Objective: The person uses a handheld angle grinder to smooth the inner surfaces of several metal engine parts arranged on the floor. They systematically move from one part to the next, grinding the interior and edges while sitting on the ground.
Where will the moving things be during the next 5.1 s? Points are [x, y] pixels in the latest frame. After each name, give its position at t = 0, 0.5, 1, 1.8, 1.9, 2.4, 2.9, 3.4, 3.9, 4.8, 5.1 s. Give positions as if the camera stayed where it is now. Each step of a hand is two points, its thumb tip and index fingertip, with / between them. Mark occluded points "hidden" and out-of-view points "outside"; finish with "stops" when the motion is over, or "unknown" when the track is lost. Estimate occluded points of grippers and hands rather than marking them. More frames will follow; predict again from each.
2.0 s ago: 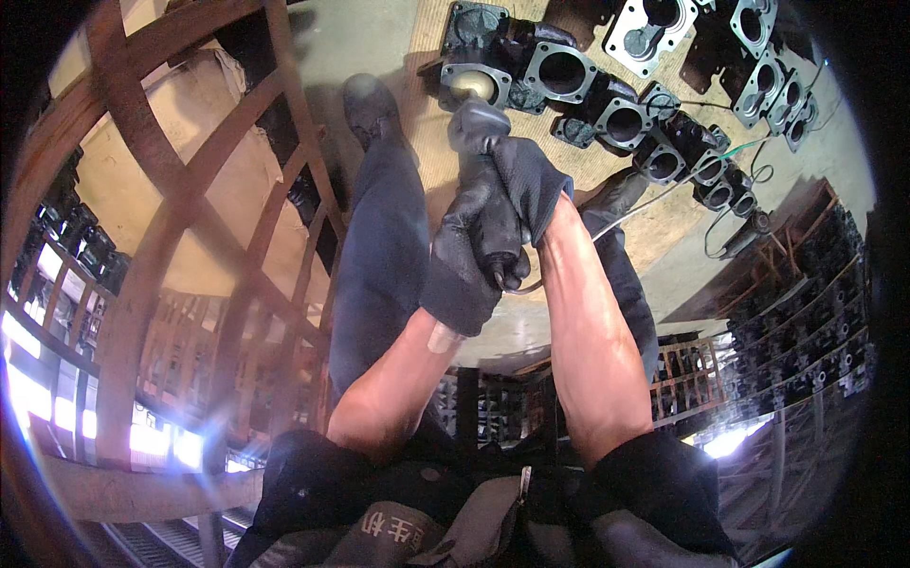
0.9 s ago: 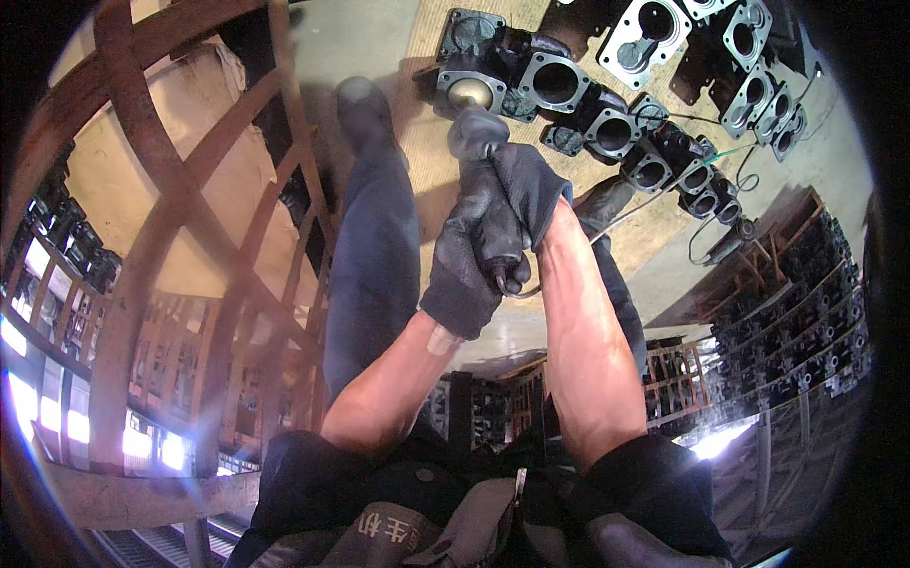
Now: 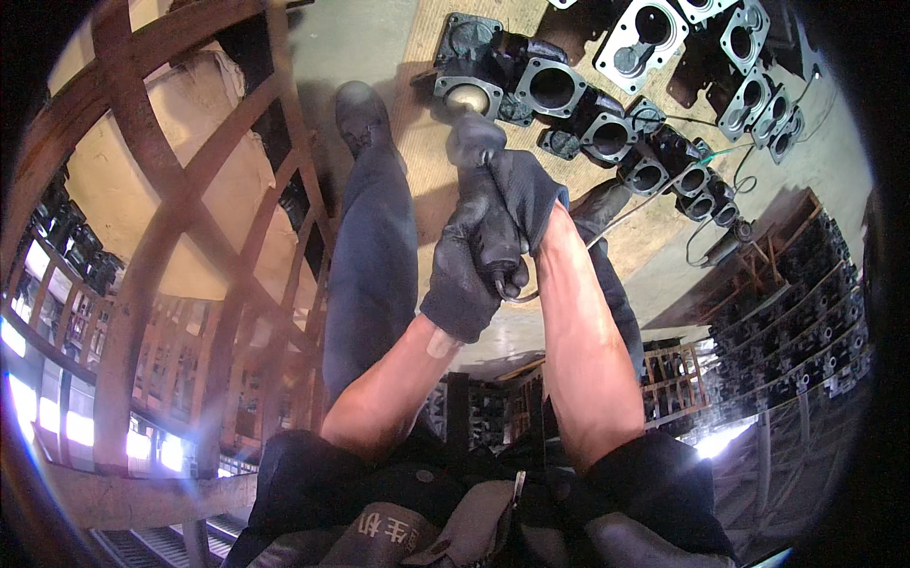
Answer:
straight die grinder: [486, 199] [487, 204] [487, 176] [481, 207] [480, 209] [482, 188] [482, 211] [478, 188] stops
left hand: [475, 202]/[501, 200] [475, 208]/[498, 206] [479, 185]/[502, 188] [469, 211]/[489, 212] [468, 212]/[488, 214] [477, 190]/[494, 190] [469, 214]/[493, 215] [467, 184]/[488, 192] [470, 185]/[492, 191] [462, 195]/[480, 190] [463, 210]/[486, 205]
right hand: [480, 165]/[475, 178] [482, 171]/[480, 181] [473, 143]/[470, 157] [468, 183]/[471, 189] [470, 180]/[469, 184] [472, 157]/[465, 164] [468, 174]/[463, 186] [467, 153]/[460, 163] [467, 152]/[458, 161] [448, 181]/[452, 170] [451, 196]/[453, 187]

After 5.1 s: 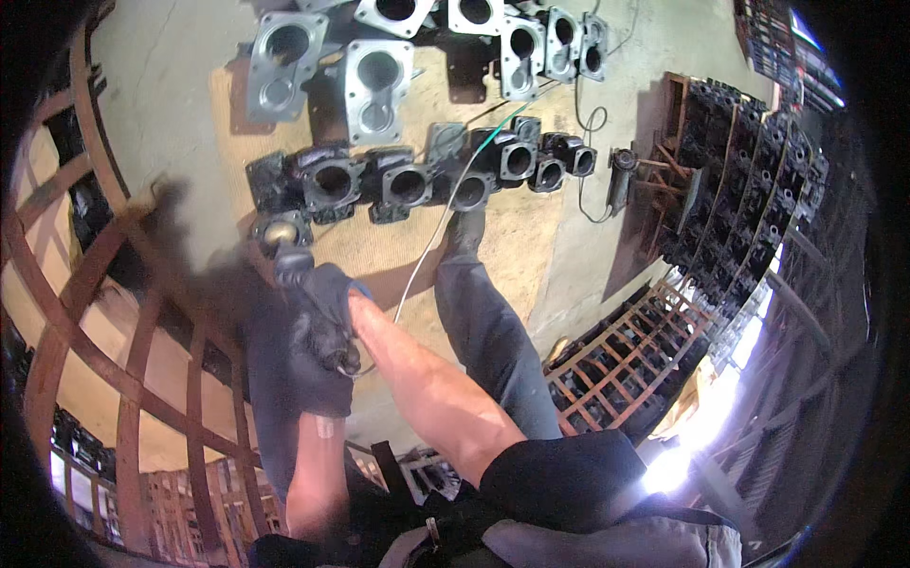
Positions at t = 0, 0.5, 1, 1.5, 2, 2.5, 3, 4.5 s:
straight die grinder: [310, 301] [412, 271] [735, 286] [738, 295] [796, 256] [765, 200] [644, 121] [635, 108]
left hand: [304, 322]/[320, 308] [459, 358]/[461, 364] [706, 349]/[694, 319] [719, 340]/[718, 312] [685, 329]/[683, 312] [640, 269]/[635, 252] [591, 233]/[588, 215] [619, 199]/[623, 185]
right hand: [301, 312]/[304, 303] [440, 323]/[419, 301] [774, 303]/[753, 281] [753, 305]/[743, 289] [799, 250]/[792, 237] [770, 183]/[764, 174] [658, 109]/[649, 108] [630, 179]/[637, 177]

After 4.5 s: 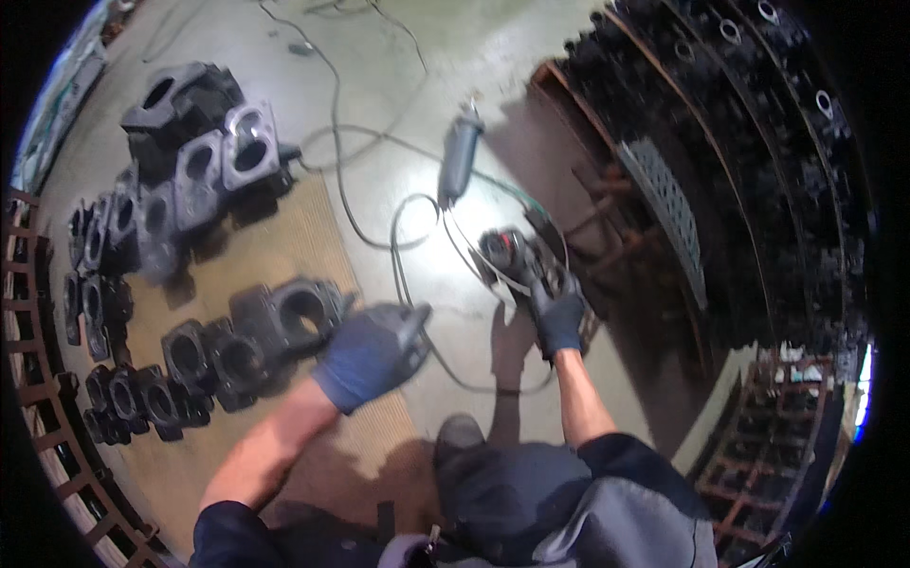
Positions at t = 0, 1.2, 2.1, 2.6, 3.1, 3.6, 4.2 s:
angle grinder with red wire brush: [529, 284] [512, 311] [501, 340] [435, 330] [405, 333] [388, 331] [397, 336]
left hand: [422, 347]/[420, 313] [467, 351]/[462, 307] [482, 378]/[468, 356] [524, 378]/[504, 343] [512, 363]/[484, 327] [505, 360]/[481, 321] [507, 384]/[504, 350]
right hand: [534, 283]/[556, 268] [508, 313]/[516, 307] [508, 342]/[516, 320] [481, 289]/[452, 288] [433, 320]/[430, 293] [403, 337]/[416, 305] [421, 351]/[417, 323]

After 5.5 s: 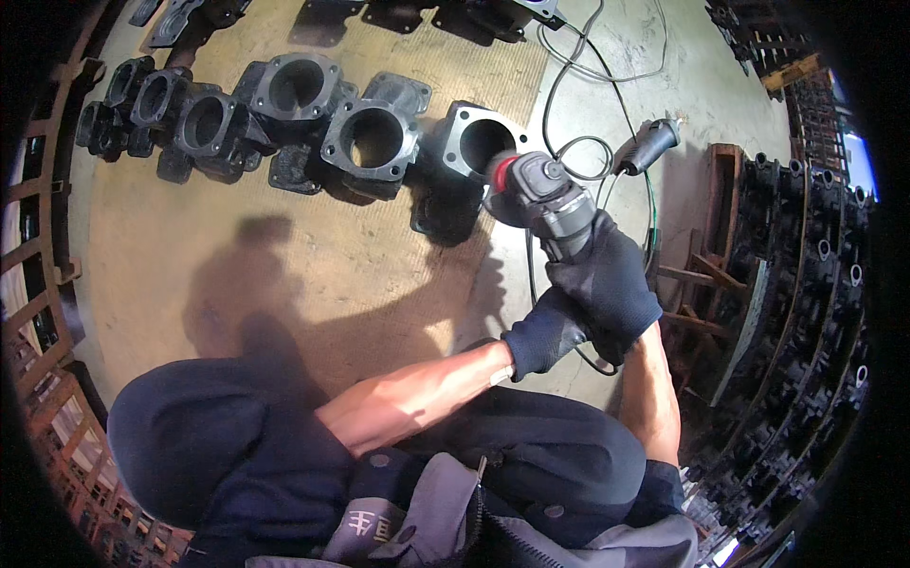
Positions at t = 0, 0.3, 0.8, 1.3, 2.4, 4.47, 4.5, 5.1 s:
angle grinder with red wire brush: [573, 239] [583, 242] [579, 239] [541, 214] [532, 226] [545, 167] [543, 166] [573, 256]
left hand: [607, 322]/[614, 296] [611, 324]/[619, 297] [610, 323]/[615, 292] [593, 297]/[595, 268] [587, 297]/[592, 269] [598, 252]/[605, 230] [591, 242]/[600, 221] [597, 338]/[601, 308]
right hand: [561, 264]/[579, 235] [567, 272]/[585, 236] [564, 269]/[582, 234] [543, 248]/[559, 214] [533, 259]/[549, 219] [550, 201]/[566, 172] [544, 198]/[559, 168] [559, 278]/[577, 248]

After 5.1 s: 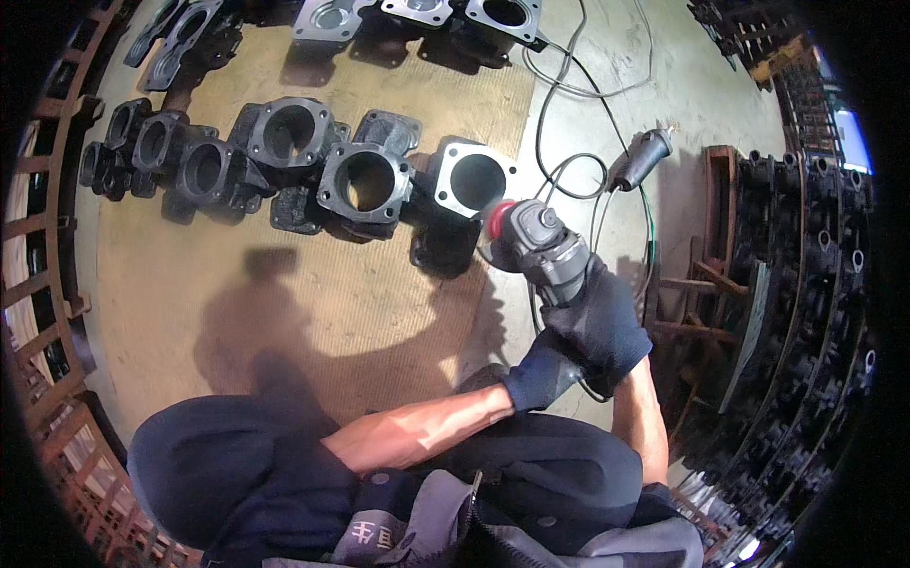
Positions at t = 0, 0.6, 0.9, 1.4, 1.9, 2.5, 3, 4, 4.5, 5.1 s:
angle grinder with red wire brush: [566, 280] [572, 252] [574, 254] [553, 295] [551, 276] [591, 218] [479, 250] [436, 246] [418, 223] [435, 174]
left hand: [595, 357]/[598, 327] [603, 335]/[608, 300] [602, 340]/[606, 308] [588, 368]/[588, 335] [586, 360]/[591, 332] [471, 385]/[464, 321] [569, 337]/[576, 308] [514, 331]/[520, 297] [505, 297]/[512, 267] [517, 261]/[519, 229]
right hand: [552, 304]/[568, 273] [559, 276]/[576, 247] [559, 281]/[573, 249] [541, 324]/[558, 289] [542, 309]/[559, 277] [569, 259]/[576, 218] [494, 281]/[512, 239] [423, 285]/[443, 232] [406, 257]/[422, 211] [415, 211]/[420, 159]

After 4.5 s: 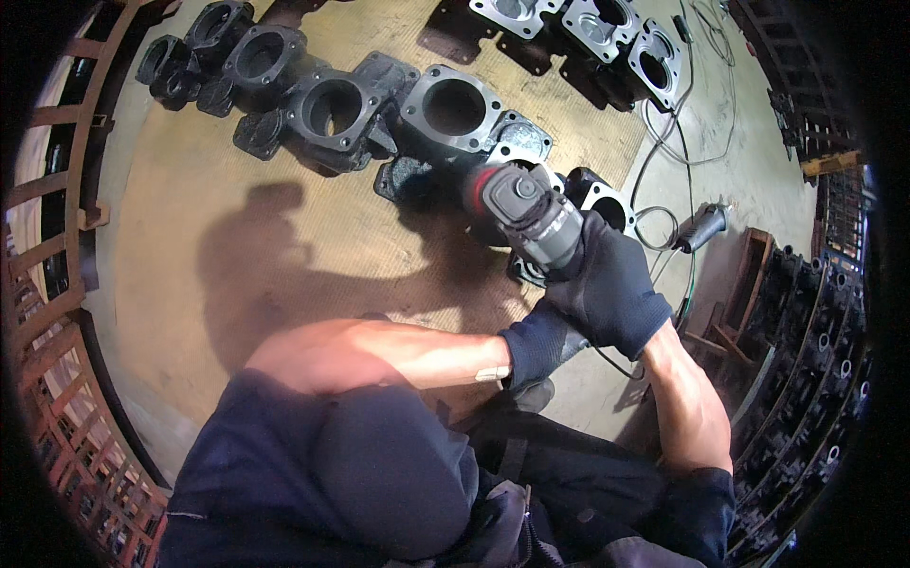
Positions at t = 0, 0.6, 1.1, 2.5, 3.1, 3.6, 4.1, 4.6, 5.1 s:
angle grinder with red wire brush: [557, 244] [587, 208] [585, 207] [585, 211] [588, 212] [597, 248] [595, 284] [597, 276] [573, 289]
left hand: [607, 329]/[614, 304] [625, 303]/[631, 275] [620, 294]/[627, 271] [624, 294]/[630, 279] [622, 300]/[628, 277] [613, 335]/[623, 317] [610, 374]/[613, 354] [607, 369]/[612, 351] [596, 378]/[604, 356]
right hand: [556, 278]/[574, 239] [579, 241]/[587, 193] [576, 241]/[588, 203] [583, 246]/[596, 204] [586, 246]/[601, 213] [583, 276]/[603, 245] [584, 310]/[601, 279] [579, 306]/[597, 272] [566, 322]/[588, 285]

